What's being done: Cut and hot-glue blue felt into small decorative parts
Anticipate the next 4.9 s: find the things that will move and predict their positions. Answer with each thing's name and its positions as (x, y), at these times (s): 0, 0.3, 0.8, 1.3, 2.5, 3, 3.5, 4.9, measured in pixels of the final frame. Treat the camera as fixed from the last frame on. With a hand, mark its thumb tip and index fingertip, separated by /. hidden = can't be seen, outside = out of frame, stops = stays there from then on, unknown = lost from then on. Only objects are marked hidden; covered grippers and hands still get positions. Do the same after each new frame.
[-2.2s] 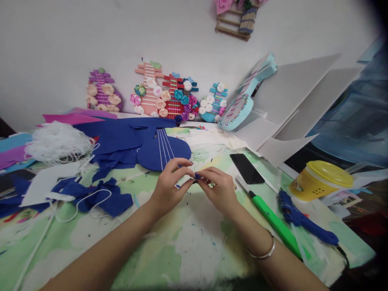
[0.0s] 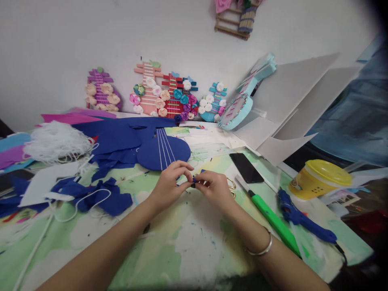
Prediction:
left hand: (191, 180)/(191, 182) (191, 179)/(186, 177) (191, 179)/(187, 177) (190, 179)/(189, 177) (192, 180)/(191, 179) (192, 182)/(190, 179) (190, 184)/(187, 175) (191, 181)/(191, 182)

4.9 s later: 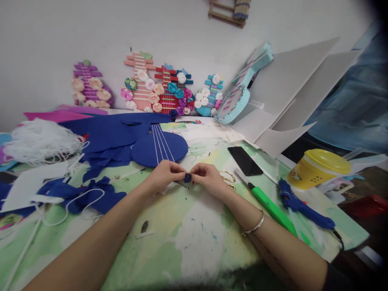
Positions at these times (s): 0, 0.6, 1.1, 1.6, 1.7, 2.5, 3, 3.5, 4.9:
small blue felt-wrapped block: (188, 177) (189, 177) (189, 177) (188, 177) (188, 177) (189, 176) (198, 183) (209, 201) (212, 206)
left hand: (189, 176)/(190, 177) (188, 176)/(189, 176) (190, 177)/(190, 175) (187, 178)/(188, 175) (187, 177)/(188, 175) (192, 181)/(189, 176) (201, 188)/(197, 184) (212, 208)/(210, 203) (214, 208)/(218, 205)
right hand: (190, 177)/(190, 176) (193, 176)/(192, 175) (194, 176)/(192, 175) (192, 177)/(191, 175) (192, 176)/(192, 175) (193, 176)/(191, 174) (208, 185)/(200, 186) (225, 209)/(209, 204) (222, 208)/(214, 208)

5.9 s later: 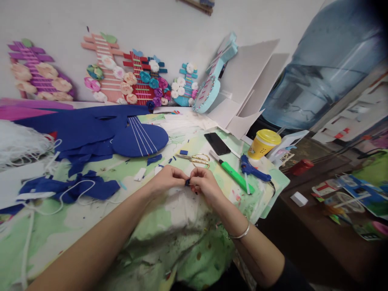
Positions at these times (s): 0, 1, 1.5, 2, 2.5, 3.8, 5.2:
blue hot glue gun: (250, 170) (250, 170) (251, 170) (250, 169) (248, 183) (212, 195) (210, 195)
right hand: (191, 183)/(192, 179) (191, 184)/(195, 179) (264, 176)/(262, 166) (255, 176)/(253, 169) (239, 189)/(242, 201) (208, 203)/(215, 214) (207, 203)/(214, 210)

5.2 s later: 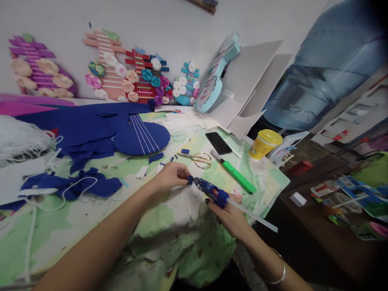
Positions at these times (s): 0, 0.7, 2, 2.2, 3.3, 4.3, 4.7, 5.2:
small blue felt-wrapped block: (190, 179) (190, 179) (191, 179) (191, 179) (186, 169) (190, 166) stops
blue hot glue gun: (212, 193) (210, 193) (214, 194) (215, 194) (255, 169) (252, 161) stops
left hand: (192, 184)/(192, 181) (191, 184)/(191, 181) (193, 184)/(192, 181) (193, 183)/(192, 181) (189, 173)/(184, 169) (191, 168)/(189, 164) stops
right hand: (210, 201)/(216, 208) (208, 201)/(212, 207) (211, 202)/(218, 208) (211, 202)/(218, 208) (260, 175)/(258, 171) (193, 169)/(193, 162) (196, 166)/(197, 162) (195, 168)/(196, 164)

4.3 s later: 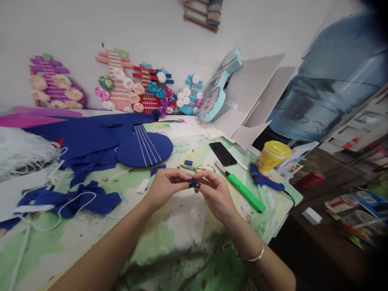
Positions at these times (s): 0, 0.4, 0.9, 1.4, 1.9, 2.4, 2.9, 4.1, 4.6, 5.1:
small blue felt-wrapped block: (193, 183) (195, 181) (195, 182) (194, 184) (195, 186) (197, 185) (197, 185) (195, 189) (195, 193) (195, 193)
left hand: (194, 184)/(193, 180) (194, 184)/(196, 179) (193, 184)/(195, 180) (193, 185)/(195, 181) (198, 182)/(200, 179) (199, 184)/(201, 181) (199, 185)/(199, 183) (199, 187)/(196, 187) (198, 193)/(196, 189) (196, 193)/(192, 181)
right hand: (197, 186)/(197, 178) (199, 183)/(201, 178) (199, 184)/(200, 180) (198, 186)/(197, 182) (201, 184)/(199, 180) (201, 184)/(200, 181) (201, 184)/(199, 182) (199, 190)/(199, 186) (200, 192)/(198, 188) (203, 190)/(195, 191)

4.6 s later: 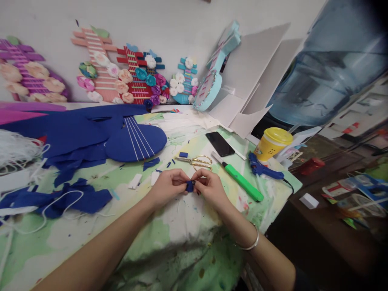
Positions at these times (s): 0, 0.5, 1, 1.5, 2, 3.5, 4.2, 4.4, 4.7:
small blue felt-wrapped block: (190, 186) (190, 186) (187, 180) (163, 154) (164, 160) (185, 145) (170, 161) (171, 160) (173, 154)
left hand: (193, 187)/(190, 182) (190, 186)/(187, 174) (186, 180)/(184, 169) (162, 154)/(161, 148) (159, 158)/(165, 159) (158, 152)/(155, 148) (171, 167)/(173, 165) (171, 162)/(171, 162) (156, 150)/(155, 149)
right hand: (196, 184)/(193, 181) (199, 183)/(190, 184) (192, 180)/(191, 177) (173, 141)/(170, 147) (161, 164)/(161, 158) (183, 144)/(186, 141) (171, 159)/(168, 157) (173, 158)/(170, 155) (175, 153)/(173, 147)

